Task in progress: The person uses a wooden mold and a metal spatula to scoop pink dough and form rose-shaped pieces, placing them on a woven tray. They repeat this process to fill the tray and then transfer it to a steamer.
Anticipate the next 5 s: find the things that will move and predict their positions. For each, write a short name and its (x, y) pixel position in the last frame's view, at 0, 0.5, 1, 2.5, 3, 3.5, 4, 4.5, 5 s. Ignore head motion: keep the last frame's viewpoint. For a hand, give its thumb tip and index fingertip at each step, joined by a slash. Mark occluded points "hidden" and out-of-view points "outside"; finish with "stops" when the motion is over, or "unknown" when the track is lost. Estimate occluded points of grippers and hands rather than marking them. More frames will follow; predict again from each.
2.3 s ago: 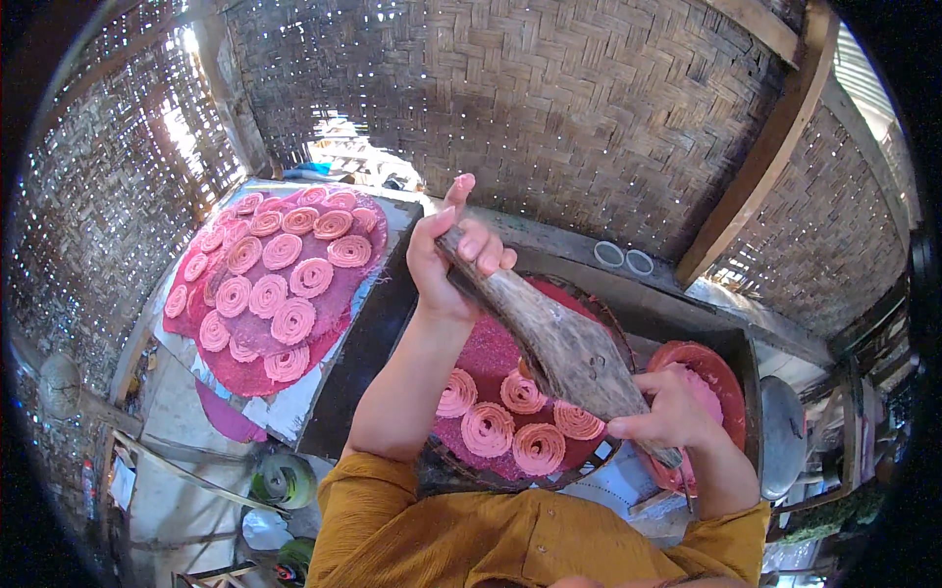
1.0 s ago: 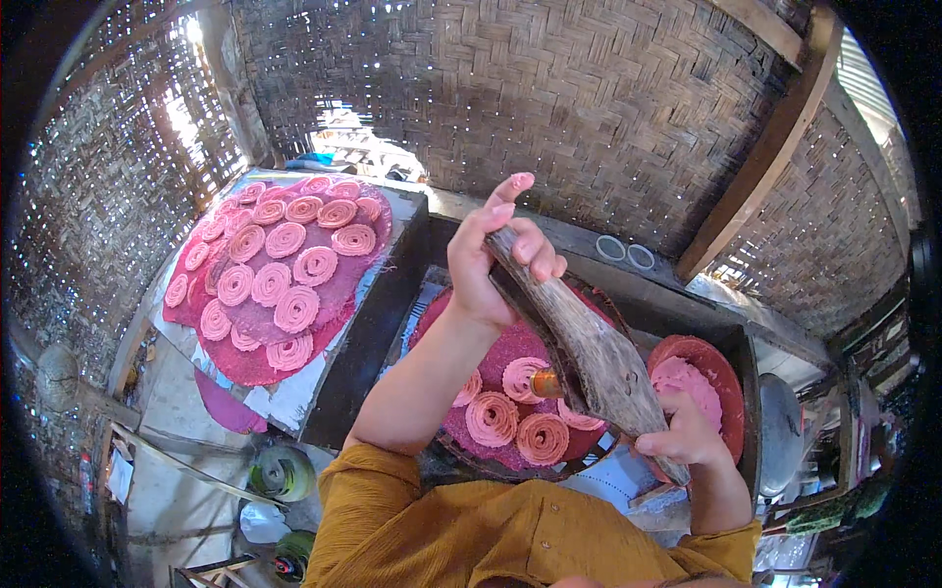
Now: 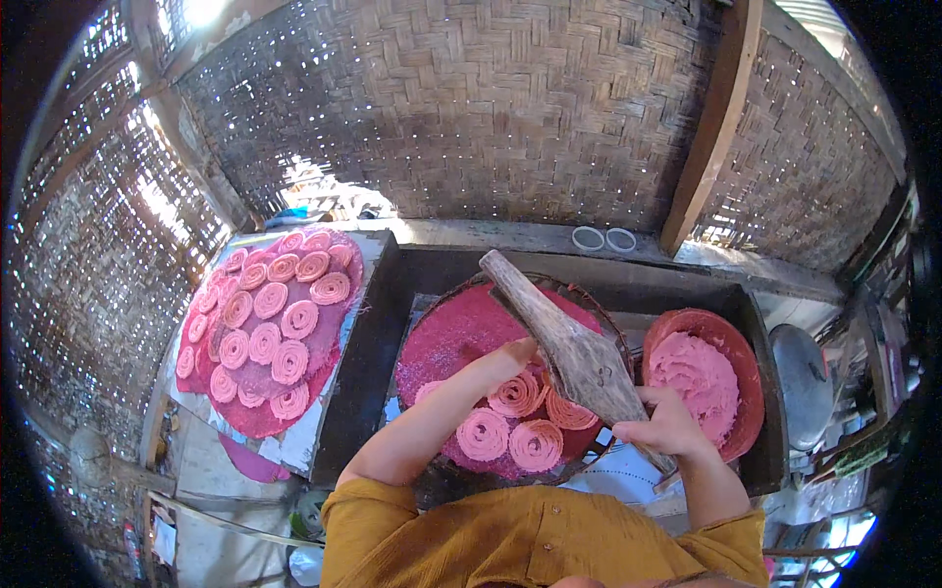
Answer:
wooden press plunger with white piston: (583, 362) (612, 343) (629, 350) (648, 353) (608, 352) (618, 309) (616, 306) (611, 302) (625, 286)
wooden press mold with brass nozzle: (548, 360) (579, 352) (599, 361) (616, 367) (580, 372) (597, 331) (597, 330) (591, 326) (601, 311)
left hand: (540, 338)/(555, 355) (524, 341)/(521, 352) (512, 403)/(514, 354) (517, 414)/(515, 358) (481, 236)/(544, 239) (503, 226)/(549, 206) (500, 226)/(540, 205) (480, 209)/(534, 185) (475, 187)/(535, 163)
right hand: (615, 431)/(617, 411) (624, 414)/(622, 404) (642, 422)/(638, 414) (662, 429)/(652, 422) (658, 388)/(614, 403) (648, 333)/(639, 364) (643, 336)/(648, 358) (651, 343)/(657, 353) (660, 334)/(660, 333)

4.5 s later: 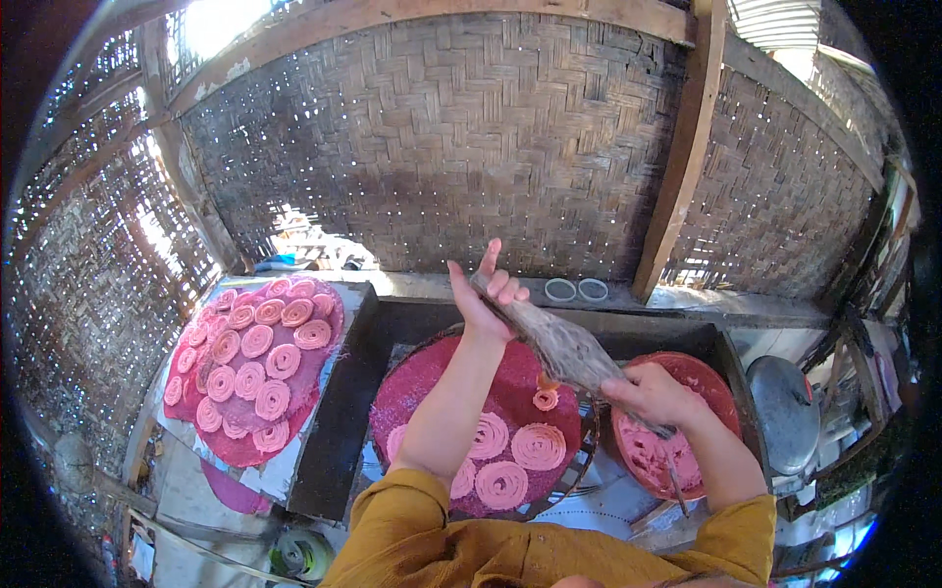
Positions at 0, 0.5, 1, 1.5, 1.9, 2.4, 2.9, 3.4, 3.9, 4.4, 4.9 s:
wooden press plunger with white piston: (570, 350) (580, 335) (599, 357) (581, 338) (555, 338) (541, 354) (548, 352) (561, 354) (601, 351) (612, 354) (611, 356)
wooden press mold with brass nozzle: (551, 373) (557, 359) (579, 380) (563, 359) (538, 360) (525, 376) (529, 372) (539, 372) (577, 366) (587, 367) (586, 370)
left hand: (448, 266)/(497, 242) (442, 246)/(495, 224) (469, 259)/(522, 247) (460, 239)/(507, 231) (440, 239)/(483, 235) (438, 255)/(479, 258) (497, 348)/(512, 362) (504, 364)/(507, 382) (545, 383)/(537, 402) (551, 392)/(526, 387) (555, 440)/(551, 399)
right hand: (609, 387)/(618, 396) (615, 377)/(619, 377) (641, 399)/(643, 390) (617, 381)/(624, 368) (590, 383)/(604, 379) (579, 395)/(585, 396) (578, 399)/(579, 395) (588, 401)/(587, 398) (620, 400)/(611, 405) (628, 401)/(617, 404) (630, 406)/(618, 408)

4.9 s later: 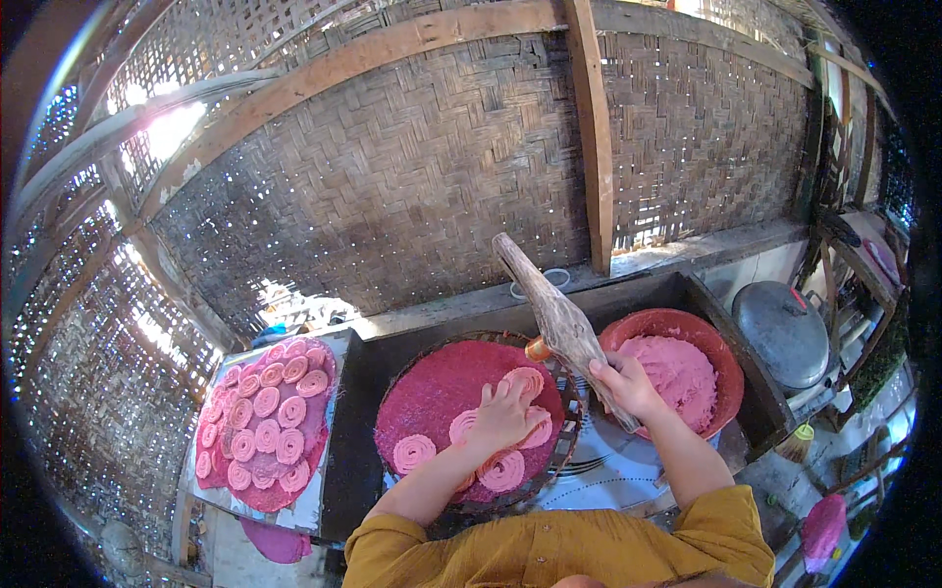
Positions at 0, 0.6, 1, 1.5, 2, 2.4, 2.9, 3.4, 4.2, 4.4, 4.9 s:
wooden press plunger with white piston: (564, 326) (600, 315) (628, 516) (701, 390) (505, 427) (321, 446) (270, 420) (276, 417) (599, 416) (606, 424) (602, 456)
wooden press mold with brass nozzle: (545, 345) (578, 379) (595, 466) (441, 448) (359, 428) (282, 456) hidden hidden (606, 434) (615, 451) (601, 435)
metal spatula: (678, 430) (678, 430) (678, 430) (678, 430) (677, 427) (675, 424) (706, 404) (696, 382) (706, 401) (721, 401) (690, 461)
left hand: (545, 419)/(531, 383) (561, 352)/(555, 339) (569, 469)/(570, 454) (465, 426)/(476, 373) (377, 452)/(364, 382) (272, 450)/(263, 420) (287, 421)/(275, 405) (299, 415)/(283, 403) (617, 429)/(607, 386) (630, 450)/(624, 403) (608, 416)/(601, 389)
right hand: (594, 365)/(589, 372) (597, 346)/(602, 303) (600, 508)/(598, 488) (796, 417)/(817, 389) (612, 472)/(649, 434) (670, 423)/(682, 414) (709, 398)/(711, 398) (698, 388)/(700, 390) (740, 408)/(724, 388) (751, 395)/(739, 358) (679, 444)/(671, 438)

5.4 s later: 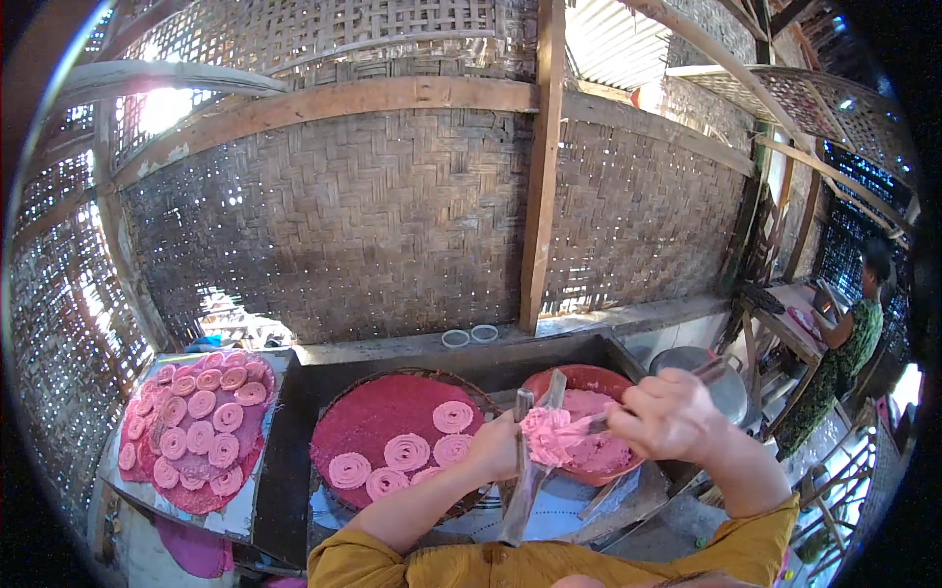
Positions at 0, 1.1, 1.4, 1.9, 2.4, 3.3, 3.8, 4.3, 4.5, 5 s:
wooden press plunger with white piston: (521, 441) (526, 453) (521, 453) (528, 417) (551, 447) (547, 451) (533, 456) (523, 446) (521, 455) (521, 423)
wooden press mold with brass nozzle: (536, 456) (550, 450) (542, 450) (547, 427) (529, 412) (540, 424) (520, 411) (436, 391) (429, 407) (438, 439)
metal spatula: (606, 420) (603, 426) (613, 418) (623, 369) (595, 427) (592, 425) (592, 411) hidden hidden hidden
left hand: (539, 447)/(533, 425) (551, 451)/(548, 419) (548, 447)/(541, 416) (545, 417)/(544, 398) (514, 380)/(526, 376) (534, 396)/(540, 392) (513, 388)/(530, 386) (480, 413)/(477, 384) (481, 416)/(474, 369) (456, 460)/(460, 434)
right hand: (626, 424)/(625, 417) (618, 429)/(636, 414) (583, 442)/(591, 428) (634, 407)/(644, 397) (609, 442)/(626, 430) (597, 439)/(612, 431) (601, 433)/(616, 428) (596, 433)/(575, 429) (590, 431)/(512, 453) (508, 478)/(531, 379)

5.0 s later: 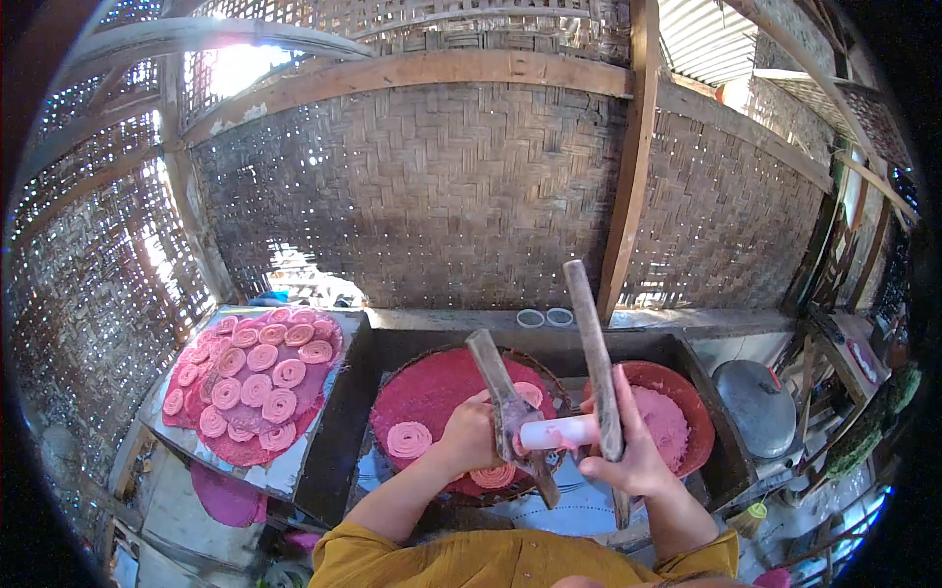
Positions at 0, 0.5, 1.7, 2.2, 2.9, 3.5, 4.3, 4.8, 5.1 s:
wooden press plunger with white piston: (601, 415) (587, 423) (239, 478) (257, 459) (266, 462) (376, 442) (561, 382) (526, 388) (524, 383)
wooden press mold with brass nozzle: (511, 419) (520, 434) (291, 481) (310, 466) (317, 469) (410, 453) (522, 420) (500, 416) (505, 413)
round woven tray with pink mesh liner: (465, 419) (465, 419) (473, 432) (466, 440) (478, 436) stops
left hand: (525, 443)/(534, 417) (531, 462)/(536, 432) (280, 507)/(321, 451) (309, 494)/(345, 434) (305, 493)/(351, 437) (403, 461)/(395, 409) (479, 320)/(491, 286) (420, 327)/(459, 307) (414, 327)/(454, 302)
right hand: (577, 469)/(617, 371) (556, 490)/(594, 392) (569, 450)/(567, 453) (569, 440)/(563, 446) (576, 465)/(563, 469) (559, 527)/(546, 519) (598, 419)/(554, 425) (561, 410)/(540, 424) (568, 409)/(549, 415)

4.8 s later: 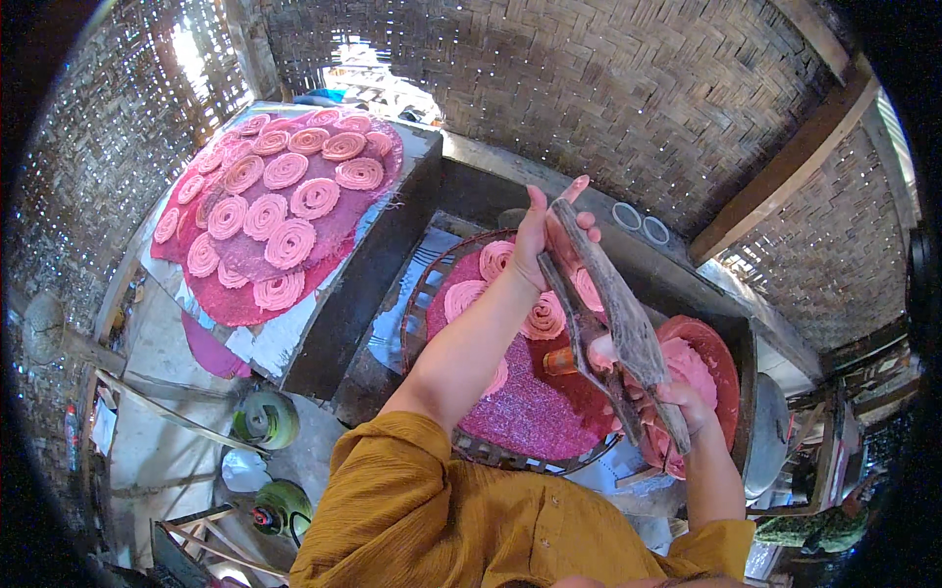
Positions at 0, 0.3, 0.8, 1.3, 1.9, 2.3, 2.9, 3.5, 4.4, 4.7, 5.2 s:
wooden press plunger with white piston: (633, 335) (641, 334) (643, 331) (643, 341) (634, 344) (653, 370) (648, 337) (682, 333) (594, 380) (582, 387) (596, 405)
wooden press mold with brass nozzle: (586, 353) (600, 360) (596, 347) (595, 352) (585, 339) (611, 371) (612, 311) (646, 325) (555, 401) (547, 411) (550, 421)
left hand: (523, 186)/(583, 179) (521, 185)/(585, 173) (497, 163)/(576, 143) (486, 161)/(582, 137) (468, 144)/(570, 121) (516, 177)/(610, 166) (599, 301)/(600, 316) (547, 343)/(539, 333) (471, 227)/(540, 210) (456, 238)/(522, 215) (417, 222)/(520, 185)
right hand: (665, 392)/(620, 378) (679, 403)/(637, 376) (682, 423)/(639, 376) (676, 450)/(647, 403) (659, 447)/(644, 394) (665, 462)/(656, 413) (657, 416)/(651, 375) (680, 410)/(664, 379) (624, 421)/(597, 445) (615, 436)/(600, 456) (621, 468)/(616, 468)

